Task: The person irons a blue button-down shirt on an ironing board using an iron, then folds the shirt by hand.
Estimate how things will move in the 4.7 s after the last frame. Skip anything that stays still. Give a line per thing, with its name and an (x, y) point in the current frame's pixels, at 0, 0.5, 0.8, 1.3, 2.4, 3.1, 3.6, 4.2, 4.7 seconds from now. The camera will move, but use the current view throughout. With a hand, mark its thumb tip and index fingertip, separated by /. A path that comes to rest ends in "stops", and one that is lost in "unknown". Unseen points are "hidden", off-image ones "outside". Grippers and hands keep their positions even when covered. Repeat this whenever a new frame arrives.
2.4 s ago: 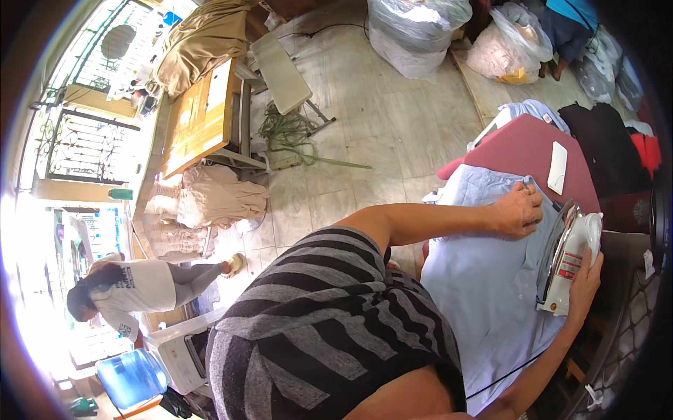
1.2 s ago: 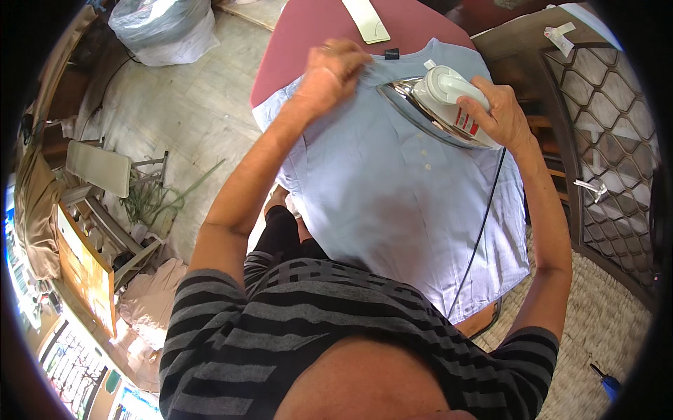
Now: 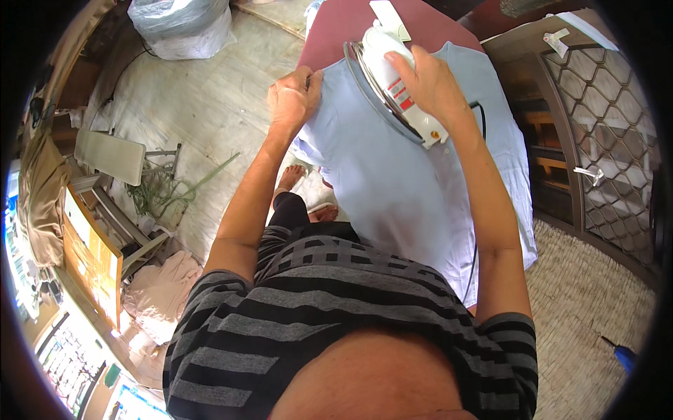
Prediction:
white and chrome electric iron: (393, 88) (365, 78) (370, 129) (355, 103) (355, 93) (383, 135) (385, 153) (389, 152) (391, 151)
light blue buttoned shirt: (421, 168) (418, 165) (422, 162) (412, 161) (429, 157) (442, 201) hidden hidden hidden
left hand: (321, 75)/(310, 81) (318, 82)/(310, 85) (314, 82)/(310, 86) (314, 84)/(309, 91) (311, 87)/(306, 95) (351, 52)/(359, 45) unknown
right hand: (387, 57)/(409, 70) (364, 48)/(388, 67) (373, 104)/(395, 121) (359, 78)/(384, 95) (358, 77)/(380, 94) (354, 119)/(372, 126) (351, 103)/(376, 111) (371, 100)/(386, 116) (381, 98)/(396, 112)

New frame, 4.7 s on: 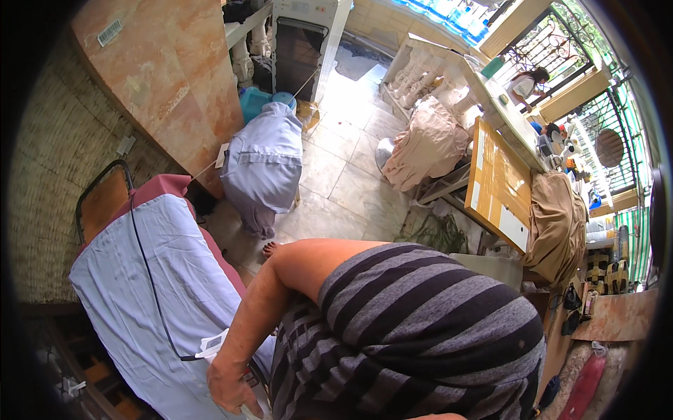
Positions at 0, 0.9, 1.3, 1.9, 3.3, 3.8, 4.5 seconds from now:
white and chrome electric iron: (233, 373) (248, 398) (230, 388) (199, 418) outside (262, 405) (238, 397)
light blue buttoned shirt: hidden (187, 355) (190, 359) (204, 374) (206, 363) (202, 369) (193, 385)
right hand: (259, 413)/(243, 400) (264, 404)/(249, 397) (234, 399)/(222, 391) outside/(189, 418) outside outside/(256, 412) (231, 411)/(229, 398)

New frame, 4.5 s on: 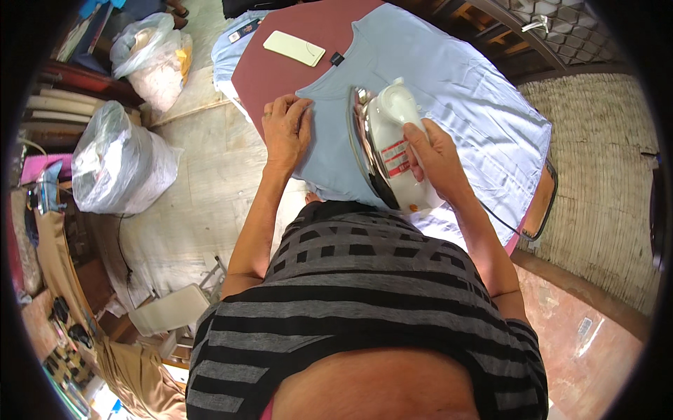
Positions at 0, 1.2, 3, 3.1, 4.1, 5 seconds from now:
white and chrome electric iron: (393, 149) (373, 97) (390, 93) (390, 92) (388, 88) (384, 113)
light blue buttoned shirt: (431, 115) (425, 116) (409, 89) (409, 89) hidden (417, 111)
right hand: (400, 128)/(400, 137) (379, 79)/(379, 82) (422, 73)/(410, 93) (421, 72)/(410, 91) (417, 65)/(407, 85) (410, 99)/(406, 124)

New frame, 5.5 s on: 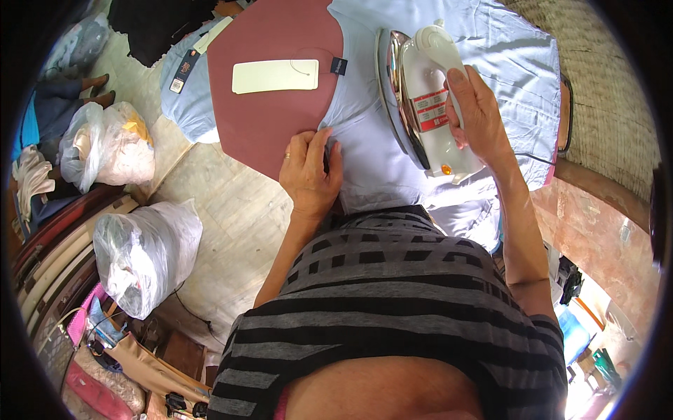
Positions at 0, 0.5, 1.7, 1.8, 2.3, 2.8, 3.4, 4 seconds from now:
white and chrome electric iron: (426, 103) (425, 108) (419, 91) (430, 99) (428, 113) (426, 96) (427, 118) (433, 142)
light blue buttoned shirt: (447, 100) (445, 95) (437, 90) (440, 88) (446, 96) (440, 94) stops
right hand: (451, 72)/(447, 96) (457, 82)/(446, 102) (455, 58)/(445, 79) (469, 68)/(457, 90) (459, 91)/(448, 110) (456, 65)/(447, 81) (461, 93)/(447, 109) (466, 130)/(456, 142)

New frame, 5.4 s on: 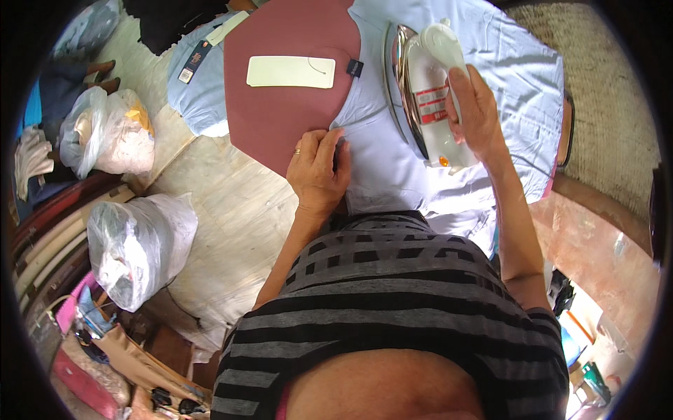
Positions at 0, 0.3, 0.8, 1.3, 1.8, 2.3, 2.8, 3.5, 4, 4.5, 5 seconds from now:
white and chrome electric iron: (427, 97) (465, 113) outside (371, 9) (376, 11) outside outside (473, 118) (439, 106) (439, 96) (439, 98)
light blue buttoned shirt: (454, 110) (451, 97) (466, 116) (457, 106) (456, 106) (456, 107) (458, 108) (448, 90) (448, 92) (446, 84) (444, 77)
left hand: (343, 145)/(341, 131) (343, 142)/(340, 130) (435, 114)/(429, 90) (451, 111)/(431, 81) (443, 103)/(423, 72) (437, 96)/(417, 70) (424, 94)/(416, 77) (370, 22)/(334, 7) (376, 25)/(346, 13) (375, 22)/(350, 14) (375, 18)/(352, 14)
right hand: (453, 76)/(448, 93) (496, 77)/(486, 93) outside outside outside outside outside (494, 106)/(488, 113) (461, 92)/(466, 107) (462, 82)/(465, 99) (462, 86)/(464, 102)

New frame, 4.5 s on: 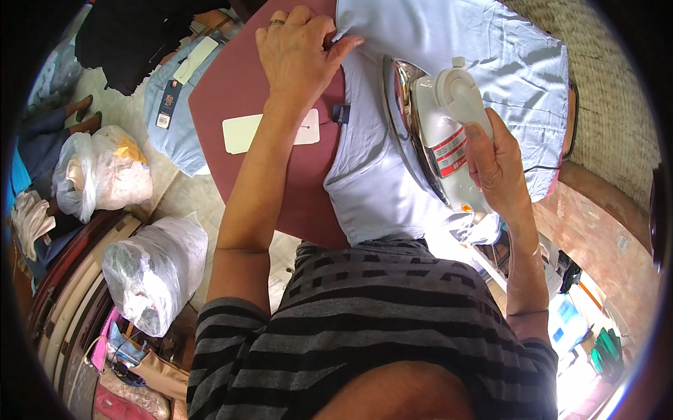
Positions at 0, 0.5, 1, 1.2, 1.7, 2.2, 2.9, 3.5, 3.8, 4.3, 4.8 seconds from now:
white and chrome electric iron: (440, 139) (440, 140) (443, 134) (444, 135) (468, 178) (454, 144) (489, 209) (478, 209) (448, 191) (433, 162) (430, 161)
light blue buttoned shirt: (447, 115) (444, 112) (444, 109) (446, 109) (446, 117) (445, 126) (465, 134) (463, 128) (466, 125) (462, 120) (460, 115)
left hand: (359, 43)/(328, 37) (359, 41)/(330, 40) (358, 41)/(331, 39) (357, 42)/(330, 40) (358, 40)/(324, 36) (357, 39)/(327, 40) (383, 121)/(373, 109) (380, 100)/(381, 88) (382, 99)/(387, 91) (365, 88)/(371, 74) (356, 82)/(365, 65)
right hand: (466, 126)/(468, 136) (466, 128)/(467, 140) (468, 126)/(469, 132) (467, 126)/(467, 130) (495, 167)/(487, 172) (480, 131)/(479, 141) (506, 207)/(503, 203) (496, 211)/(495, 207) (467, 193)/(465, 190) (444, 170)/(457, 159) (451, 162)/(452, 163)

